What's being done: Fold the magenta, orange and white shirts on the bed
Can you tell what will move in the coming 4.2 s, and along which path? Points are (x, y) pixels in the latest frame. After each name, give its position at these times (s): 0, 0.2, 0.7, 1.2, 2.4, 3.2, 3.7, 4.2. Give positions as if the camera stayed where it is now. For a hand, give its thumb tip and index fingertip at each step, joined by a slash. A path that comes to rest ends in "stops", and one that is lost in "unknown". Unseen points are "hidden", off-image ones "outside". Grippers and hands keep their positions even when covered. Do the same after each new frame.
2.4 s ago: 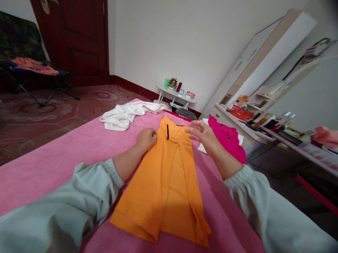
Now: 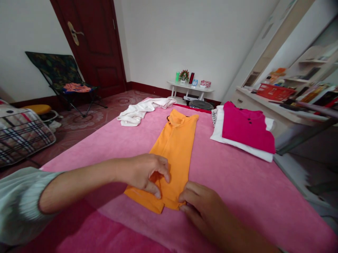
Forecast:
orange printed shirt: (172, 153) (172, 154) (169, 157) (168, 165) (174, 162) (176, 155) stops
left hand: (162, 198)/(169, 187) (157, 193)/(162, 196) (154, 209)/(159, 217) (181, 140)/(183, 134) (176, 132)/(179, 129) stops
right hand: (186, 207)/(183, 210) (188, 208)/(190, 215) (187, 217)/(185, 222) (190, 182)/(179, 178) (202, 146)/(194, 147) (186, 115)/(186, 111) (175, 118)/(177, 112) (189, 121)/(184, 120)

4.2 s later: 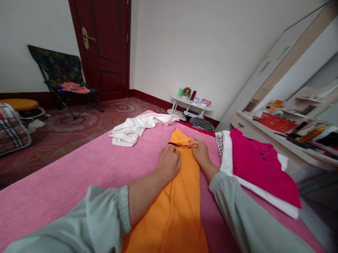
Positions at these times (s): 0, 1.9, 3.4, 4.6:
orange printed shirt: (177, 193) (188, 178) (189, 167) (188, 167)
left hand: (180, 158)/(179, 157) (178, 148)/(176, 143) (191, 173)/(189, 160) (195, 175)/(189, 161)
right hand: (194, 147)/(188, 145) (213, 168)/(207, 162) (210, 182)/(206, 179) (213, 186)/(209, 187)

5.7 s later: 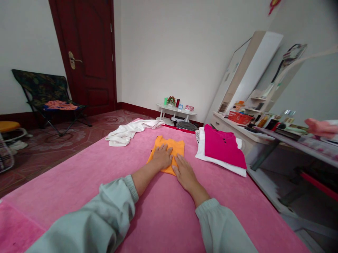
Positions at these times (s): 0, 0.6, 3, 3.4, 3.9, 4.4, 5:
orange printed shirt: (172, 150) (168, 156) (164, 141) (175, 162) (172, 160) (173, 165) (173, 164)
left hand: (173, 155)/(172, 148) (169, 143)/(165, 139) (174, 164)/(180, 161) (177, 169)/(176, 173) (155, 153)/(158, 153) (161, 158)/(161, 156) (164, 163)/(156, 164)

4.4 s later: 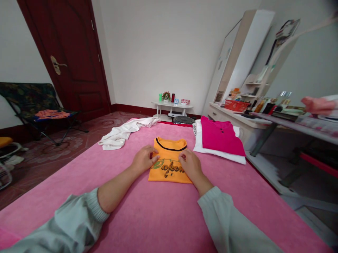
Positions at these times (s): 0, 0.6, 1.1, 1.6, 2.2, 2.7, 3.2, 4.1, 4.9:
orange printed shirt: (170, 161) (170, 160) (170, 160) (173, 156) (185, 137) (207, 133) (216, 132) (216, 133) (218, 135)
left hand: (158, 156)/(158, 153) (161, 161)/(152, 162) (160, 161)/(154, 160) (172, 155)/(177, 150) (158, 147)/(159, 153) (160, 149)/(161, 152) (160, 151)/(161, 151) (159, 154)/(161, 155) (158, 155)/(161, 155)
right hand: (181, 157)/(181, 158) (184, 159)/(190, 161) (186, 158)/(187, 157) (171, 157)/(175, 150) (195, 134)/(193, 129) unknown

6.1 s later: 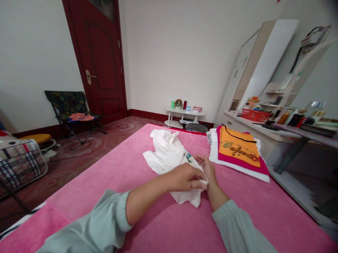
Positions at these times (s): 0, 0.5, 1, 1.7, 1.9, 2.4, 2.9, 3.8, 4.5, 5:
white shirt with teal print: (172, 156) (177, 167) (173, 165) (199, 166) (193, 167) (189, 168) (182, 165) (173, 198) (174, 147) (186, 160)
left hand: (203, 181)/(205, 179) (167, 157)/(163, 152) (165, 161)/(165, 151) (171, 163)/(165, 151) (171, 161)/(167, 153) (169, 183)/(172, 181) (200, 215)/(191, 204) (171, 162)/(170, 157) (155, 136)/(154, 133) (168, 134)/(163, 128)
right hand: (204, 154)/(196, 156) (198, 155)/(194, 157) (174, 178)/(179, 156) (249, 149)/(251, 149) (230, 147)/(239, 144) (206, 166)/(209, 156) (198, 162)/(207, 152) (179, 168)/(177, 163) (205, 161)/(204, 159) (223, 139)/(225, 136)

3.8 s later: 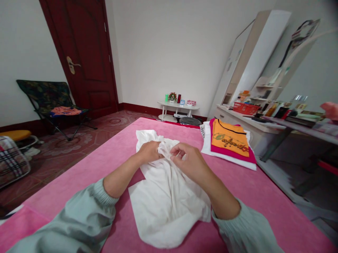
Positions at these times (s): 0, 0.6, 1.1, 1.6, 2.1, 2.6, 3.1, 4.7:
white shirt with teal print: (166, 190) (167, 140) (179, 153) (176, 164) (183, 158) (191, 164) (176, 155) (166, 175)
left hand: (164, 155)/(164, 151) (147, 130)/(146, 126) (161, 127)/(155, 120) (158, 146)/(152, 151) (162, 158)/(161, 144) (152, 152)/(158, 137) (106, 112)/(116, 113) (146, 157)/(148, 148)
right hand: (172, 160)/(170, 156) (198, 152)/(197, 151) (216, 130)/(218, 127) (187, 163)/(197, 168) (209, 135)/(208, 138) (204, 146)/(206, 133) (269, 134)/(257, 128) (194, 165)/(195, 162)

